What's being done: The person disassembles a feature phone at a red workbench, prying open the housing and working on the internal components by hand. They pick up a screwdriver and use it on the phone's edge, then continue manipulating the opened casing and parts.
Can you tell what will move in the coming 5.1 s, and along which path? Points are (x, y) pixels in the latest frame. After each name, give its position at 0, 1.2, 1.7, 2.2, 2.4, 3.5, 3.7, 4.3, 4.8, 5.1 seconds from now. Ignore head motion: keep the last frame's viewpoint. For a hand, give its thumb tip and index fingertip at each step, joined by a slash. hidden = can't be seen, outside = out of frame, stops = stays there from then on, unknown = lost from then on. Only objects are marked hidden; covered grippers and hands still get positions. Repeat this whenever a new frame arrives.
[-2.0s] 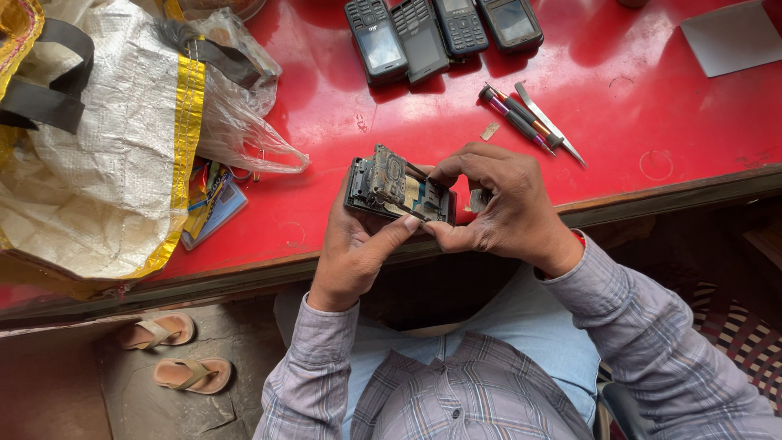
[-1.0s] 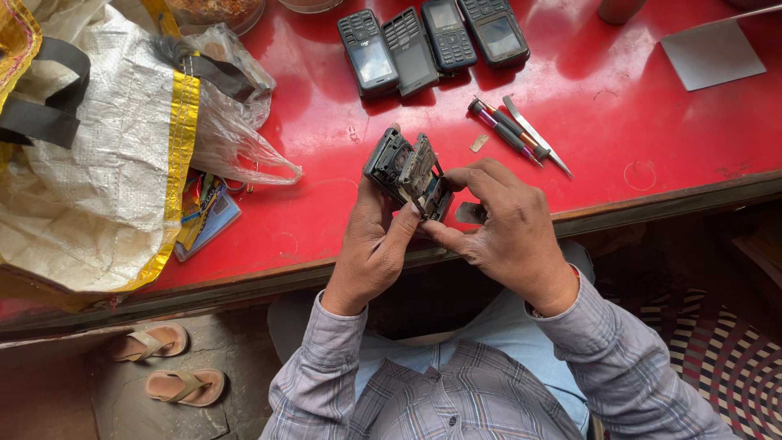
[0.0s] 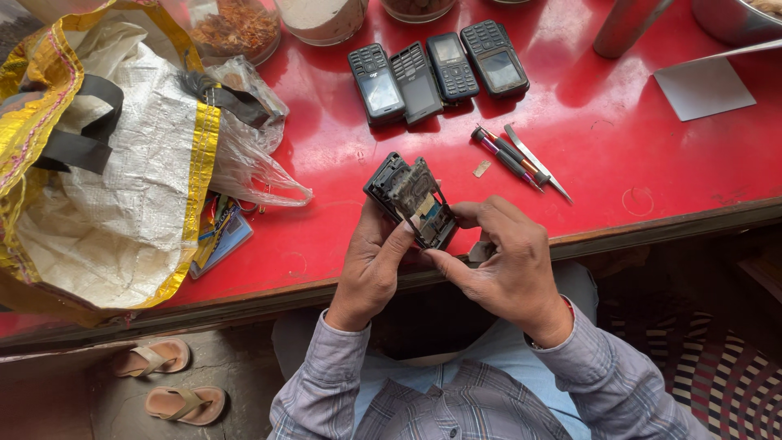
opened black feature phone: (411, 202) (408, 207) (407, 215) (411, 218) (407, 218) (412, 224) (405, 220) (412, 204) (404, 188) (395, 183)
flat metal pry tool with taped middle: (481, 251) (471, 233) (456, 249) (456, 245) (460, 248) (470, 272) (495, 271) (476, 249) (459, 232) (446, 240)
left hand: (410, 224)/(408, 185) (389, 211)/(390, 163) (378, 213)/(370, 160) (384, 218)/(371, 160) (382, 219)/(367, 161) (395, 232)/(396, 178) (390, 228)/(402, 185) (416, 219)/(407, 182) (408, 209)/(395, 168) (406, 208)/(389, 171)
right hand: (433, 251)/(452, 209) (422, 260)/(444, 242) (408, 278)/(423, 258) (417, 276)/(414, 255) (414, 274)/(423, 259) (417, 293)/(431, 262) (435, 288)/(436, 242) (424, 268)/(428, 220) (423, 246)/(427, 198) (423, 241)/(422, 199)

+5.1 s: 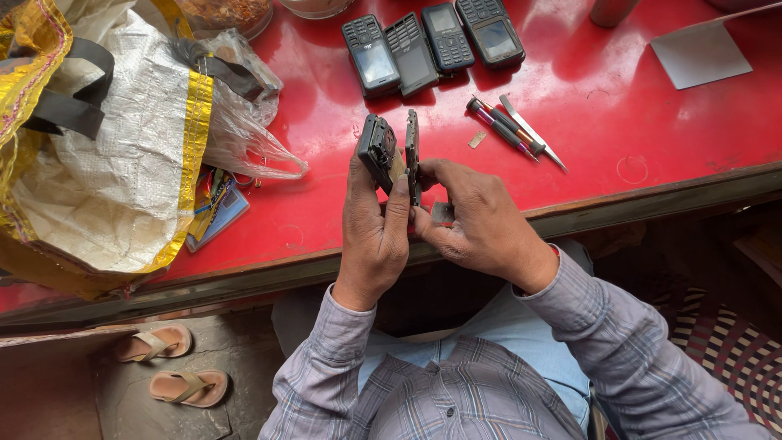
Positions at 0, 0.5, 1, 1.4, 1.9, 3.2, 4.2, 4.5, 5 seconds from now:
opened black feature phone: (391, 156) (392, 157) (383, 159) (402, 156) (418, 164) (421, 178) (420, 181) (405, 181) (404, 175)
flat metal pry tool with taped middle: (442, 213) (435, 218) (462, 211) (465, 195) (484, 211) (481, 172) (485, 192) (484, 205) (500, 202)
left hand: (401, 181)/(384, 144) (409, 182)/(377, 132) (398, 175)/(381, 137) (402, 186)/(366, 128) (419, 202)/(414, 151) (434, 200)/(424, 161) (422, 197)/(415, 160) (419, 208)/(395, 152) (414, 198)/(388, 141)
right hand: (419, 214)/(418, 172) (408, 213)/(409, 166) (426, 222)/(432, 160) (410, 227)/(422, 151) (427, 217)/(438, 157) (437, 183)/(437, 127) (437, 182)/(447, 155) (448, 199)/(451, 151) (450, 205)/(439, 160)

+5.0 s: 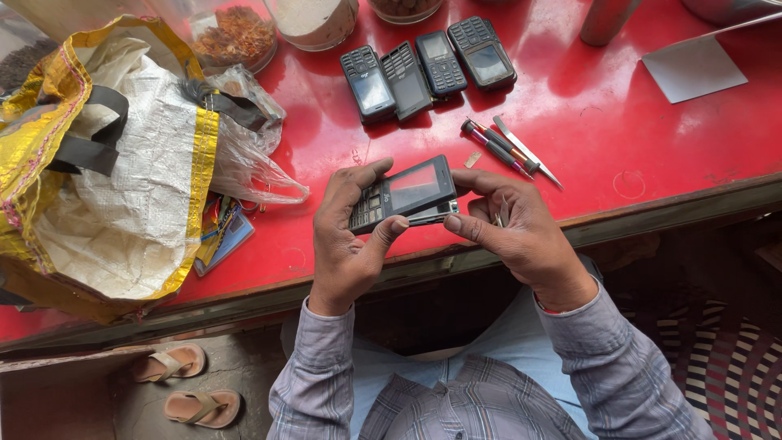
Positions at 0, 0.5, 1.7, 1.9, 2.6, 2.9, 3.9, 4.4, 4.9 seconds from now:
opened black feature phone: (403, 196) (414, 199) (410, 198) (378, 182) (358, 185) (382, 184) (389, 185) stops
orange and black screwdriver: (505, 147) (505, 147) (505, 147) (505, 147) (505, 147) (497, 139) (427, 172) (418, 188) (401, 193)
flat metal pry tool with taped middle: (499, 220) (513, 220) (503, 175) (514, 140) (454, 160) stops
left hand: (412, 219)/(385, 164) (396, 236)/(367, 159) (389, 214)/(399, 217) (354, 193)/(373, 177) (353, 199)/(350, 175) (355, 183)/(376, 174) (353, 176)/(393, 154) (353, 175)/(390, 154) (360, 174)/(391, 152)
right hand: (450, 224)/(438, 180) (462, 224)/(454, 173) (455, 178)/(453, 163) (476, 157)/(494, 124) (531, 144)/(530, 134) (503, 155)/(517, 144) (509, 189)/(501, 176) (465, 217)/(466, 195) (444, 229)/(465, 184)

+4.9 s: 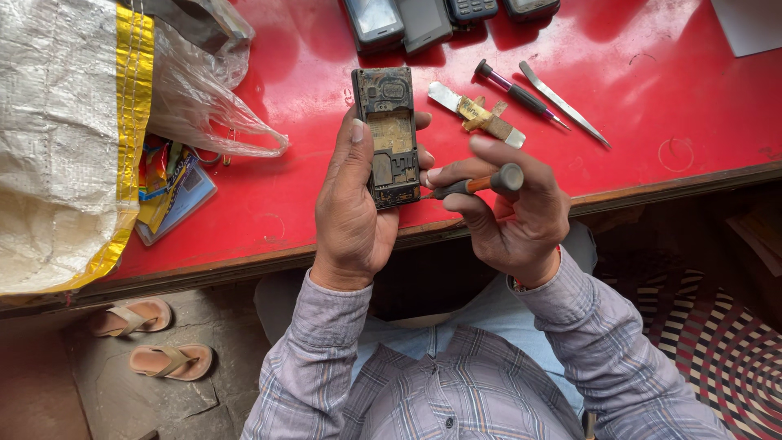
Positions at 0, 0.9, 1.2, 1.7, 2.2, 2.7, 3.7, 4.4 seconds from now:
orange and black screwdriver: (474, 185) (457, 194) (460, 197) (460, 195) (461, 196) (467, 199) (450, 198) (465, 191)
right hand: (453, 200)/(486, 147) (450, 202)/(499, 163) (439, 207)/(492, 164) (434, 202)/(474, 168) (437, 195)/(465, 167) (449, 195)/(486, 156) (434, 219)/(466, 169) (446, 205)/(478, 156)

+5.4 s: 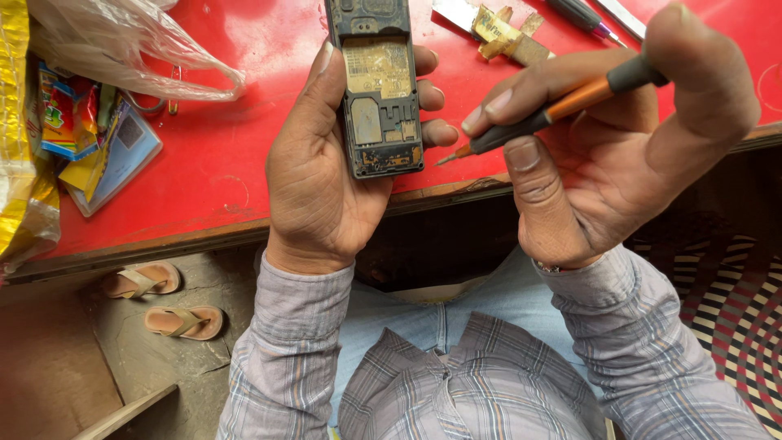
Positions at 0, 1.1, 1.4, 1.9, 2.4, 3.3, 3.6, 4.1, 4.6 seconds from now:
opened black feature phone: (379, 83) (367, 76) (360, 72) (360, 73) (364, 81) (363, 79) (376, 77) (376, 77) (392, 81)
orange and black screwdriver: (556, 111) (494, 227) (460, 230) (436, 199) (598, 108) (574, 32) stops
left hand: (313, 53)/(391, 43) (310, 58)/(380, 51) (302, 55)/(376, 50) (300, 53)/(373, 45) (290, 53)/(380, 52) (294, 53)/(385, 55) (307, 56)/(398, 65) (301, 57)/(399, 70) (313, 64)/(410, 70)
right hand: (510, 133)/(650, 44) (462, 199)/(483, 185) (451, 188)/(492, 267) (438, 178)/(452, 231) (561, 112)/(626, 125) (425, 159)/(398, 121) (430, 170)/(414, 127) (415, 172)/(412, 131) (424, 185)/(420, 144)

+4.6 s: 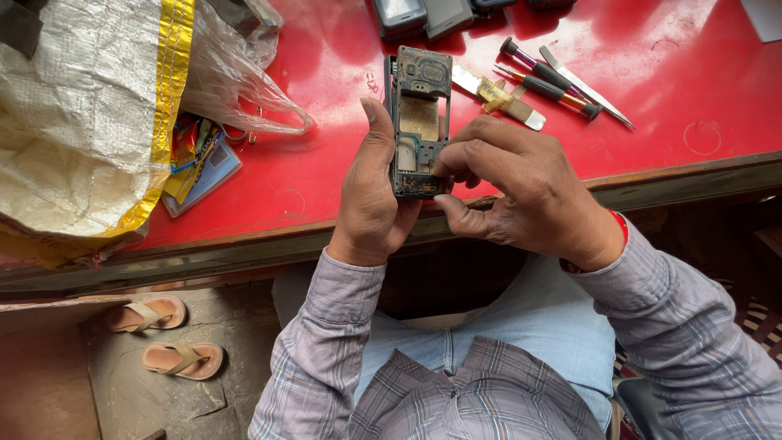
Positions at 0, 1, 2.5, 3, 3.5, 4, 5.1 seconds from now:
opened black feature phone: (419, 122) (411, 125) (472, 118) (547, 146) (545, 154) (526, 152) (426, 124)
left hand: (361, 109)/(431, 117) (357, 114)/(427, 105) (378, 130)/(430, 80) (500, 278)/(457, 184) (504, 287)/(459, 200) (509, 284)/(450, 195) (419, 185)/(386, 134)
right hand: (441, 203)/(441, 168) (442, 168)/(472, 131) (474, 135)/(491, 112) (539, 181)/(568, 150) (549, 188)/(570, 153) (550, 187)/(544, 146) (565, 110)/(582, 101)

